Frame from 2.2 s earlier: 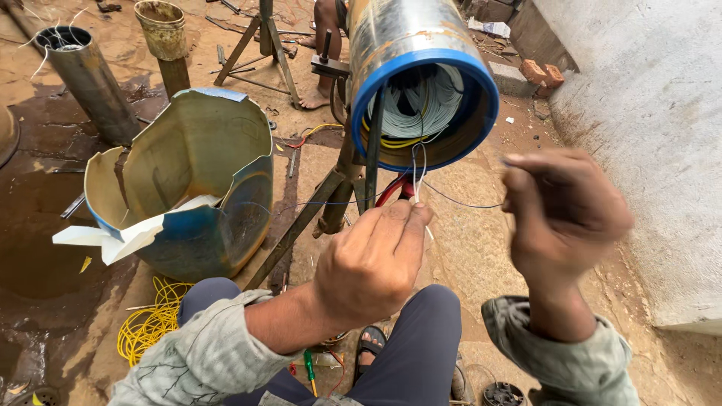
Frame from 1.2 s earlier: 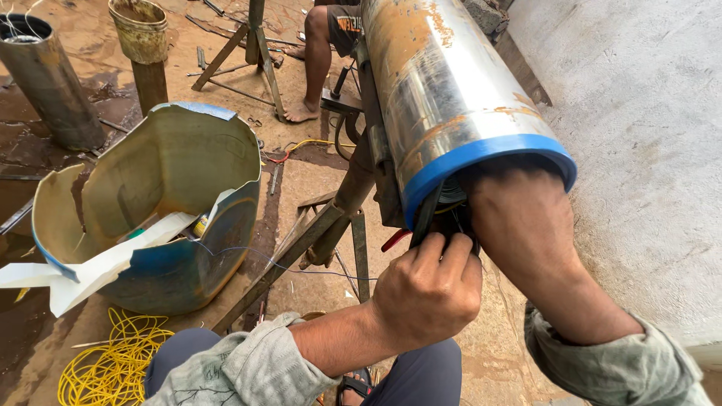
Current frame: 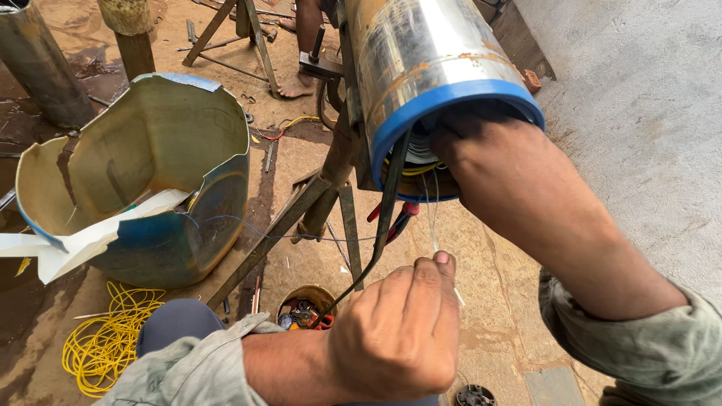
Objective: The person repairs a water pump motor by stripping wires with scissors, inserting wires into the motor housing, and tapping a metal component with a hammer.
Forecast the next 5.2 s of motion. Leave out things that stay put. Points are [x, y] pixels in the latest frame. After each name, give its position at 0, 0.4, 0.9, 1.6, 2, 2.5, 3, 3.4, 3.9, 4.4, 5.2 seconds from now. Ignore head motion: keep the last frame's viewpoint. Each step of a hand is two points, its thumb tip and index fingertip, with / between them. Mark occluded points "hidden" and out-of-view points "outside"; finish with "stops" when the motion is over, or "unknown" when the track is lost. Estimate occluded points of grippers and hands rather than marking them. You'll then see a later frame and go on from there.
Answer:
white wire loop: [434, 223] [414, 346] [333, 69] [317, 121] stops
thin blue binding string: [333, 238] [337, 251] [332, 259] [353, 301] [361, 276] [394, 284] [394, 213] [436, 233] [392, 234] [368, 264] [458, 214]
left hand: [435, 264]/[430, 251] [395, 396]/[399, 391] [324, 121]/[331, 97] [339, 317]/[337, 312] [326, 318]/[350, 321] [406, 340]/[400, 346] [379, 213]/[374, 238] [431, 240]/[427, 246] [392, 240]/[392, 278] [356, 299]/[355, 297] [436, 195]/[431, 176]
right hand: [464, 163]/[449, 152] [456, 186]/[431, 179] [445, 205]/[438, 193] [451, 191]/[457, 187] [418, 172]/[407, 151] [402, 138]/[417, 126] [452, 148]/[460, 125] [471, 163]/[469, 153] [424, 153]/[434, 147] [432, 184]/[429, 181] [466, 216]/[454, 217]

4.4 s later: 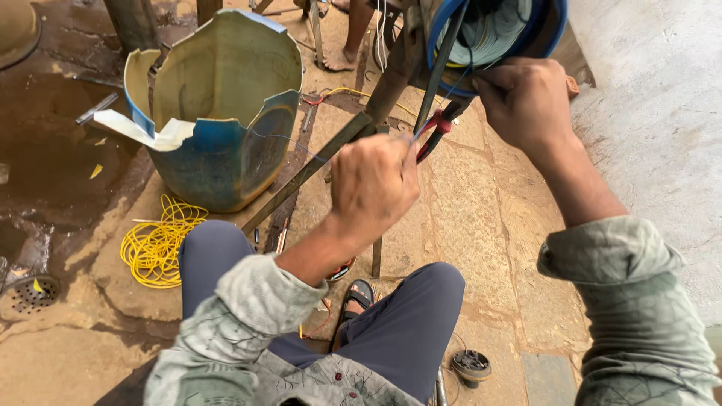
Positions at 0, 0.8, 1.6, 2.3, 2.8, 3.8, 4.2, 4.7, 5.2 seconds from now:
thin blue binding string: [434, 113] [508, 86] [511, 87] [471, 105] [450, 150] [435, 87] stops
red-handled scissors: [341, 268] [341, 268] [341, 268] [341, 268] [341, 268] [334, 269] [379, 291] [441, 173] [422, 173]
left hand: [420, 142]/[416, 150] [486, 94]/[484, 76] [486, 97]/[491, 91] [456, 146]/[457, 135] [433, 187]/[422, 214] [347, 67]/[331, 62] [444, 82]/[480, 33] [453, 50]/[448, 40] [453, 60]/[452, 45]
right hand: [484, 84]/[481, 83] [513, 95]/[501, 102] [510, 125]/[509, 125] [524, 29]/[522, 34] [529, 52]/[535, 64] [342, 266]/[345, 266] [385, 317]/[381, 316] [457, 204]/[396, 206] [430, 213]/[381, 186]

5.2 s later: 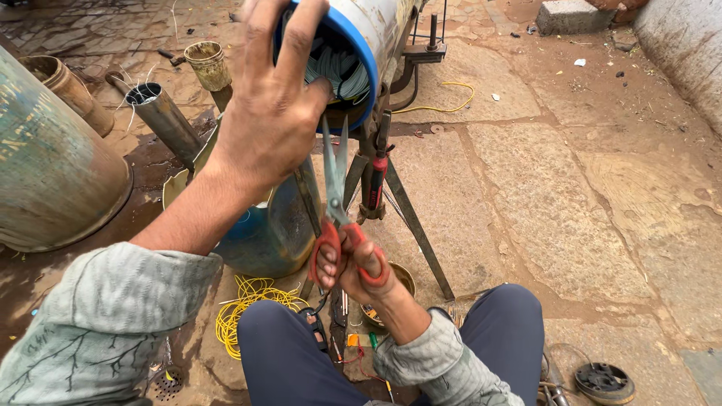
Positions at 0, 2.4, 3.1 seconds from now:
red-handled scissors: [338, 220] [360, 307] [360, 307]
left hand: [309, 109]/[301, 96] [370, 21]/[357, 40] [318, 33]/[293, 10]
right hand: [377, 251]/[328, 236] [417, 65]/[452, 2] [371, 116]/[375, 94]

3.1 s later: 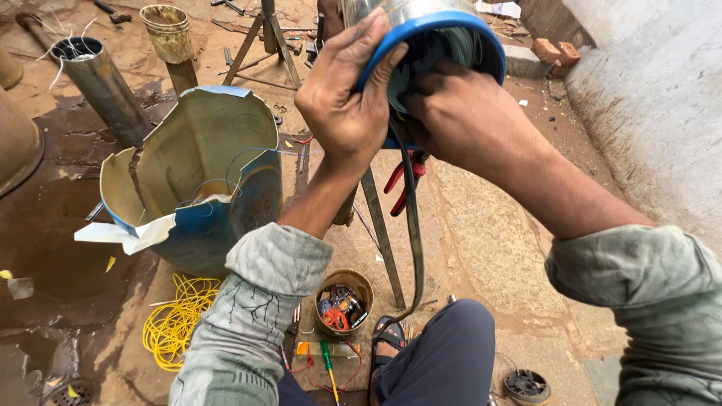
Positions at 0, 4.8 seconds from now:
red-handled scissors: [335, 318] [556, 171]
right hand: [414, 133]/[421, 112] [591, 200]/[601, 216]

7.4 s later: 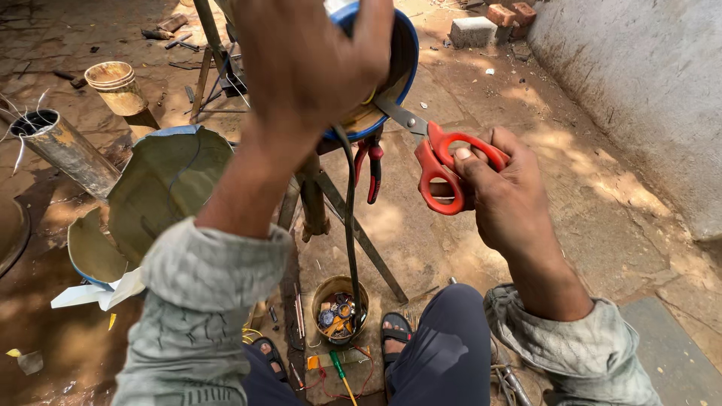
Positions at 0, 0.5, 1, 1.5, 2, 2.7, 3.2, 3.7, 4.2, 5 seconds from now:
white wire loop: [235, 77] [235, 77] [235, 77] [235, 77] [235, 77] [235, 77] [235, 77] [180, 64] [270, 176] [288, 139]
thin blue binding string: hidden hidden hidden hidden hidden [235, 345] [295, 350] [287, 348] [298, 295] [343, 70]
red-handled scissors: [432, 143] [369, 154] [328, 153] [324, 146] [343, 296] [330, 332] stops
right hand: [464, 154]/[467, 160] [400, 160]/[383, 161] [352, 177]/[342, 151] [354, 166]/[334, 143] [351, 293]/[357, 283] [311, 352]/[309, 334] [351, 332]/[351, 330] [348, 337]/[350, 335] [368, 323]/[370, 317] [383, 93]/[389, 80]

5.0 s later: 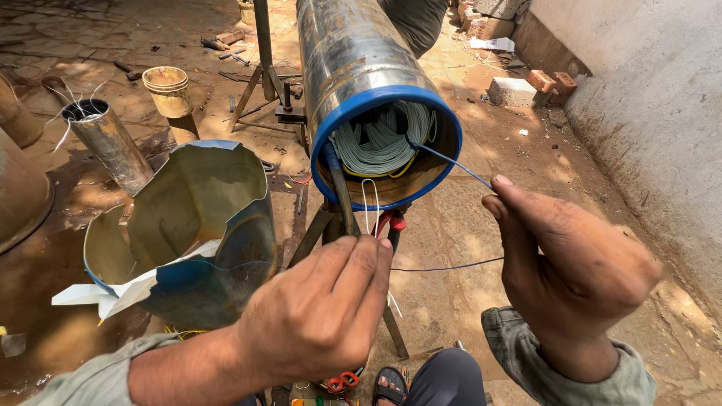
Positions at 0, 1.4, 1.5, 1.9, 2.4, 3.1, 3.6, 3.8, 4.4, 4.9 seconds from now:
white wire loop: [372, 220] [337, 166] [334, 166] [321, 179] [304, 291] [331, 225] [364, 177] [358, 168] [337, 162] [342, 163]
thin blue binding string: [457, 167] [405, 241] [405, 239] [402, 220] [322, 235] [423, 315] [417, 224] [410, 226] [402, 216] [406, 219]
left hand: [368, 274]/[373, 236] [373, 225]/[357, 219] [369, 231]/[355, 223] [356, 236]/[348, 218] [329, 351]/[336, 312] [367, 275]/[366, 237] [374, 227]/[368, 219] [378, 220]/[370, 202] [373, 229]/[370, 207] [374, 231]/[367, 222]
right hand: [487, 191]/[501, 182] [390, 182]/[385, 148] [389, 178]/[383, 154] [392, 163]/[394, 159] [374, 201]/[355, 191] [539, 322]/[515, 321] [439, 162]/[422, 139] [421, 163]/[412, 131] [396, 168]/[399, 152] [398, 172]/[395, 160]

